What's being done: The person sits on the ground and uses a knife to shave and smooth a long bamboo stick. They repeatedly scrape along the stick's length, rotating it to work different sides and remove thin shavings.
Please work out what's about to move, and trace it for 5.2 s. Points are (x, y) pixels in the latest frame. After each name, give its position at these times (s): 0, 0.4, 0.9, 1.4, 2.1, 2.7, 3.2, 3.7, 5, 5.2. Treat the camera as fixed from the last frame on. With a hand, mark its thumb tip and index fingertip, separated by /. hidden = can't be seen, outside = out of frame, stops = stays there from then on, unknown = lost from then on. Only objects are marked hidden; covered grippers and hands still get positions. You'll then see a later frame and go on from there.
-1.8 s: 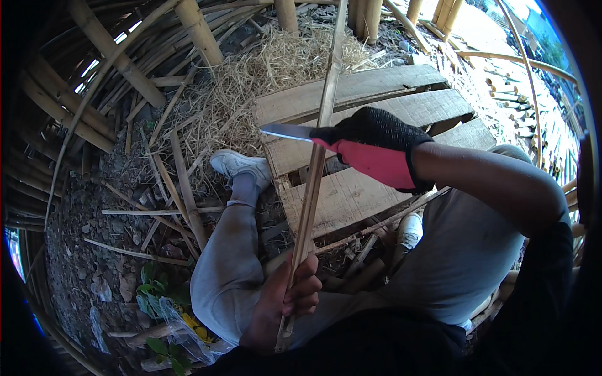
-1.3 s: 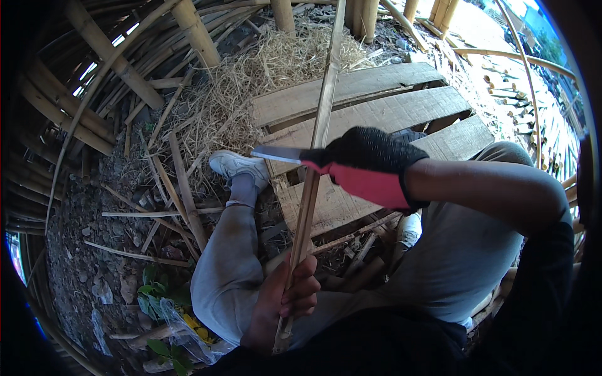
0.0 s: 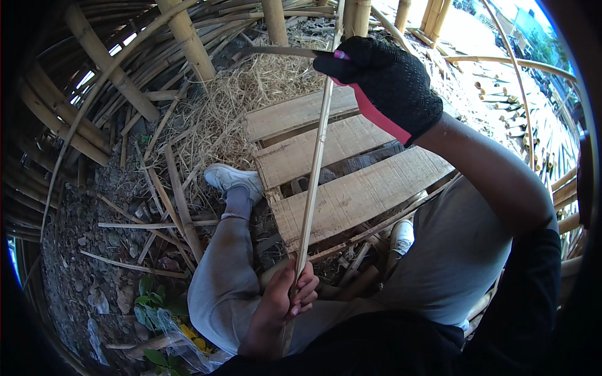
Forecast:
long split bamboo stick: (315, 174) (313, 176) (309, 180) (319, 184) (310, 187) (303, 184) (308, 186) (304, 188) (327, 177) (332, 186)
knife with pink handle: (299, 53) (299, 145) (301, 144) (303, 179) (299, 174) (286, 193) (288, 201) (292, 147) (323, 99) (321, 72)
left hand: (286, 257)/(299, 286) (283, 263)/(297, 297) (280, 262)/(292, 296) (288, 258)/(296, 290) (282, 262)/(288, 294) (279, 263)/(285, 294) (283, 261)/(286, 290) (284, 259)/(289, 288) (290, 267)/(301, 298) (291, 261)/(299, 288)
right hand: (328, 75)/(337, 68) (313, 148)/(337, 153) (322, 135)/(343, 151) (323, 170)/(345, 184) (320, 166)/(332, 176) (308, 176)/(318, 184) (299, 186)/(327, 205) (311, 177)/(321, 203) (317, 117)/(328, 100) (336, 91)/(346, 90)

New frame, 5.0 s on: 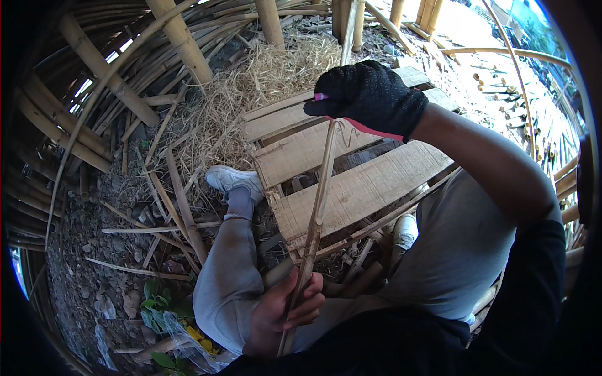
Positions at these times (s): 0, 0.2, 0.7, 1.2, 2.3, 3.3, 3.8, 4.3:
long split bamboo stick: (325, 174) (331, 183) (328, 184) (326, 188) (326, 193) (309, 189) (323, 183) (322, 174)
knife with pink handle: (318, 97) (316, 70) (331, 127) (328, 149) (329, 154) (327, 114) (316, 113) (322, 112)
left hand: (292, 265)/(304, 296) (293, 259)/(302, 286) (292, 259)/(299, 283) (290, 260)/(293, 283) (290, 259)/(295, 284) (263, 271)/(297, 274) (278, 273)/(303, 278) (304, 292)/(327, 284)
right hand: (313, 115)/(324, 98) (331, 88)/(341, 87) (347, 132)/(368, 150) (340, 147)/(363, 167) (356, 152)/(370, 165) (345, 130)/(348, 129) (336, 125)/(327, 110) (326, 134)/(321, 113)

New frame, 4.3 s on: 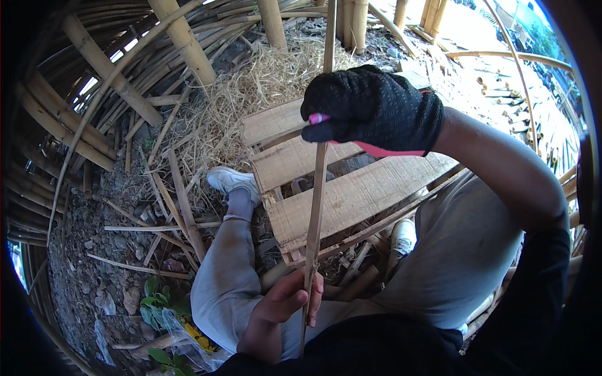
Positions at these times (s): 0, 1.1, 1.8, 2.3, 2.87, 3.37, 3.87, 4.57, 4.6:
long split bamboo stick: (319, 179) (258, 175) (266, 185) (255, 188) (263, 187) (258, 189) stops
knife with pink handle: (316, 118) (252, 123) (245, 142) (252, 126) (254, 219) (241, 135) (252, 217) (259, 210) (256, 215)
left hand: (296, 293)/(320, 286) (254, 239)/(277, 270) (261, 234)/(281, 244) (249, 239)/(276, 220) (254, 241)/(279, 222) (253, 242)/(281, 222) (249, 240)/(274, 224) stops
right hand: (320, 141)/(316, 120) (286, 151)/(295, 150) (284, 178)/(288, 177) (288, 186)/(299, 193) (291, 207)/(289, 208) (284, 198)/(285, 199) (291, 197)/(290, 189) (292, 201)/(296, 209) (295, 210)/(298, 217)

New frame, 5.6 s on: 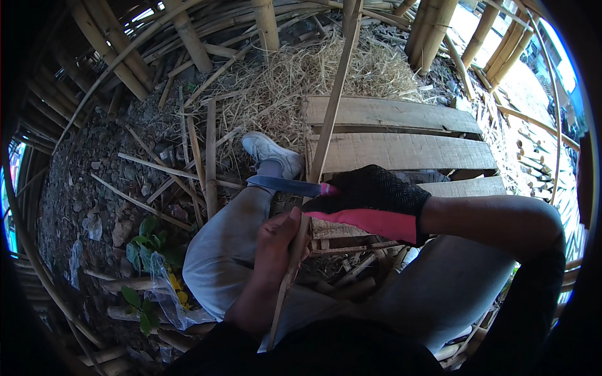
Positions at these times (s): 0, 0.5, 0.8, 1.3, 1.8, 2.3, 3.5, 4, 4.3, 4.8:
long split bamboo stick: (316, 172) (339, 167) (342, 168) (345, 183) (340, 185) (340, 189) (299, 182) (313, 161) (339, 171) (342, 177)
knife with pink handle: (303, 189) (314, 183) (306, 184) (325, 164) (331, 198) (336, 213) (322, 177) (333, 129) (335, 127) (339, 163)
left hand: (291, 210)/(309, 225) (317, 221)/(320, 210) (328, 239)/(322, 203) (304, 213)/(306, 207) (307, 224)/(309, 217) (309, 215)/(304, 208) (266, 193)/(281, 216) (283, 152)/(306, 170) (282, 189)/(305, 215) (275, 223)/(295, 259)
right hand: (317, 214)/(311, 197) (332, 206)/(345, 200) (322, 203)/(333, 215) (333, 180)/(337, 196) (341, 212)/(350, 221) (343, 232)/(343, 252) (336, 201)/(331, 217) (347, 152)/(342, 172) (362, 157)/(347, 164) (363, 198)/(357, 196)

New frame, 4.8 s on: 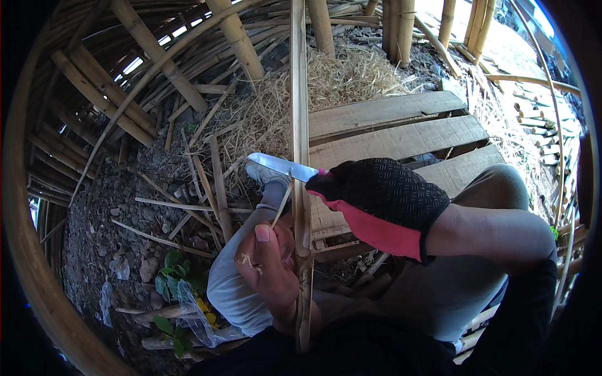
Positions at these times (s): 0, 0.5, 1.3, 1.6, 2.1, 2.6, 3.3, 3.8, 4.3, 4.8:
long split bamboo stick: (301, 183) (308, 182) (330, 170) (332, 168) (333, 160) (306, 157) (342, 170) (334, 170) (333, 173) (321, 155)
knife with pink handle: (299, 172) (302, 199) (306, 204) (353, 198) (336, 191) (320, 158) (328, 201) (324, 181) (319, 166) (315, 119)
left hand: (251, 227)/(277, 257) (249, 253)/(278, 278) (246, 247)/(278, 272) (247, 255)/(282, 278) (298, 249)/(315, 272) (270, 213)/(294, 223) (329, 219)/(343, 230) (332, 217)/(342, 235) (326, 208)/(340, 224) (304, 163)/(327, 172)
right hand: (323, 196)/(324, 196) (326, 222)/(321, 219) (338, 243)/(332, 224) (380, 155)/(385, 138) (372, 154)/(385, 141) (357, 133)/(367, 117) (354, 212)/(370, 221) (345, 190)/(367, 187) (344, 168)/(360, 162) (329, 127)/(351, 132)

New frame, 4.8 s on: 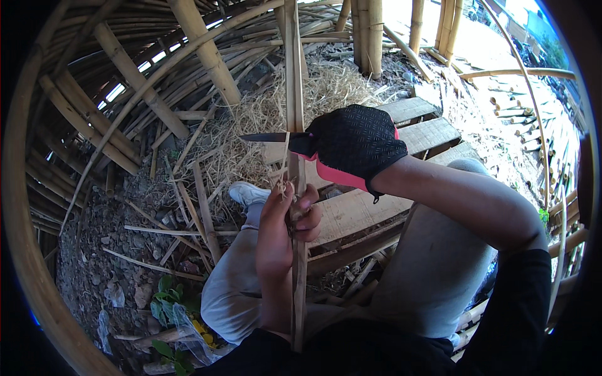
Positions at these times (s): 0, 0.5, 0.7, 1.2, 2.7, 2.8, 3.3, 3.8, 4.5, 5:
long split bamboo stick: (297, 171) (296, 172) (288, 175) (281, 198) (297, 200) (299, 201) (307, 200) (296, 201) (289, 201) (286, 201)
knife with pink handle: (290, 138) (371, 32) (324, 54) (304, 129) (310, 169) (306, 188) (306, 137) (297, 146) (290, 162) (284, 193)
left hand: (282, 179)/(303, 186) (293, 195)/(311, 205) (284, 187)/(304, 185) (268, 219)/(294, 214) (276, 258)/(289, 270) (277, 258)/(290, 270) (279, 259)/(288, 276) (272, 260)/(284, 278) (264, 259)/(279, 278) (266, 257)/(278, 276)
right hand: (302, 144)/(325, 147) (353, 56)/(350, 64) (336, 76)/(337, 87) (305, 140)/(299, 134) (322, 179)/(328, 189) (322, 193)/(328, 202) (317, 174)/(327, 187) (314, 172)/(321, 185) (310, 181)/(318, 193) (306, 174)/(317, 192)

